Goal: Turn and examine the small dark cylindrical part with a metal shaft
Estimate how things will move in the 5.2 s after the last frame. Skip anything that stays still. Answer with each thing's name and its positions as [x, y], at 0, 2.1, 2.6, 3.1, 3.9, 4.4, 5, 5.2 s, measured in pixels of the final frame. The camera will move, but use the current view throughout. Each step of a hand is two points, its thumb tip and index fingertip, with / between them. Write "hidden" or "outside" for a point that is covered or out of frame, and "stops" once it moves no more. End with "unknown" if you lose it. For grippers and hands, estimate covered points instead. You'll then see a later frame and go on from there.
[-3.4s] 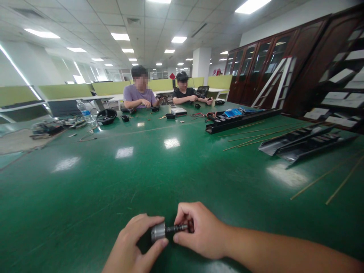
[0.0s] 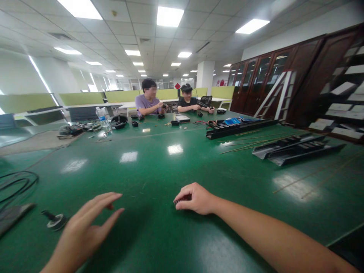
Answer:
dark cylindrical part with metal shaft: [55, 221] [95, 200] [165, 195] [168, 196] [173, 197] stops
left hand: [119, 218]/[119, 197] [104, 202]/[100, 192] [167, 200]/[170, 187] [169, 202]/[173, 192] [172, 203]/[174, 193] stops
right hand: [175, 209]/[174, 205] [179, 219]/[174, 212] [183, 201]/[175, 187] [182, 204]/[175, 191] [179, 203]/[175, 197] [179, 203]/[177, 199] stops

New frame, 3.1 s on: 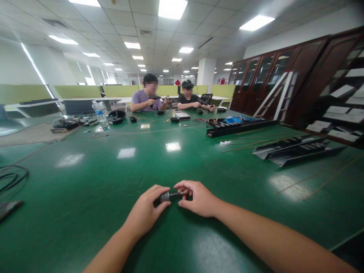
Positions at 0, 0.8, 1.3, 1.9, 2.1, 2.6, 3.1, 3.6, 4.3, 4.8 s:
right hand: [181, 204]/[174, 190] [178, 204]/[174, 197] [178, 203]/[176, 199] [179, 202]/[177, 200] [179, 202]/[177, 199] [179, 202]/[178, 200] [179, 201]/[179, 200] [180, 201]/[179, 199] [180, 199]/[180, 196] [181, 198]/[181, 196]

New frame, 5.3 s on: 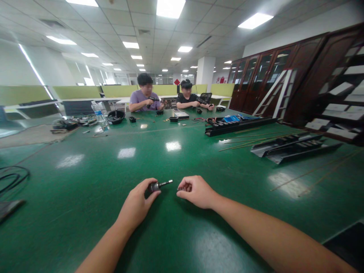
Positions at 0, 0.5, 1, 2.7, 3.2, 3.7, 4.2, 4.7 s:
dark cylindrical part with metal shaft: [156, 187] [121, 191] [65, 198] hidden hidden [56, 202] [124, 184] [169, 187]

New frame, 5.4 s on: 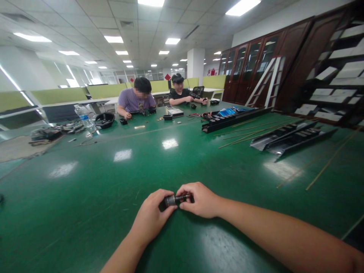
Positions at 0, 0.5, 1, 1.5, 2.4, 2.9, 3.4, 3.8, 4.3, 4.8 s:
right hand: [182, 207]/[178, 200] [184, 210]/[181, 204] [182, 201]/[181, 198] [183, 204]/[183, 201] [185, 206]/[184, 201] [185, 204]/[185, 201] stops

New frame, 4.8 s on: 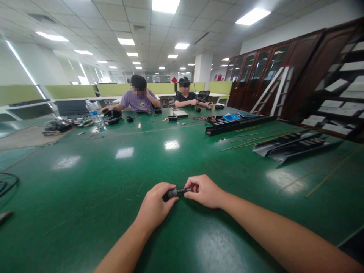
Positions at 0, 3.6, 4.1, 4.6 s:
dark cylindrical part with metal shaft: [175, 193] hidden hidden [124, 190]
right hand: [186, 196]/[187, 193] [184, 203]/[181, 202] [185, 204]/[182, 204] [184, 202]/[181, 200]

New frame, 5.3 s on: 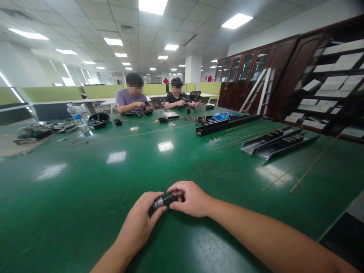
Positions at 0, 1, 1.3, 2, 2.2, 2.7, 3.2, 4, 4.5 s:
right hand: [171, 208]/[167, 196] [172, 208]/[167, 202] [172, 206]/[167, 201] [171, 207]/[169, 202] [171, 194]/[169, 203] [179, 192]/[167, 200] [178, 192]/[167, 200] [178, 195]/[165, 201] [172, 210]/[165, 201]

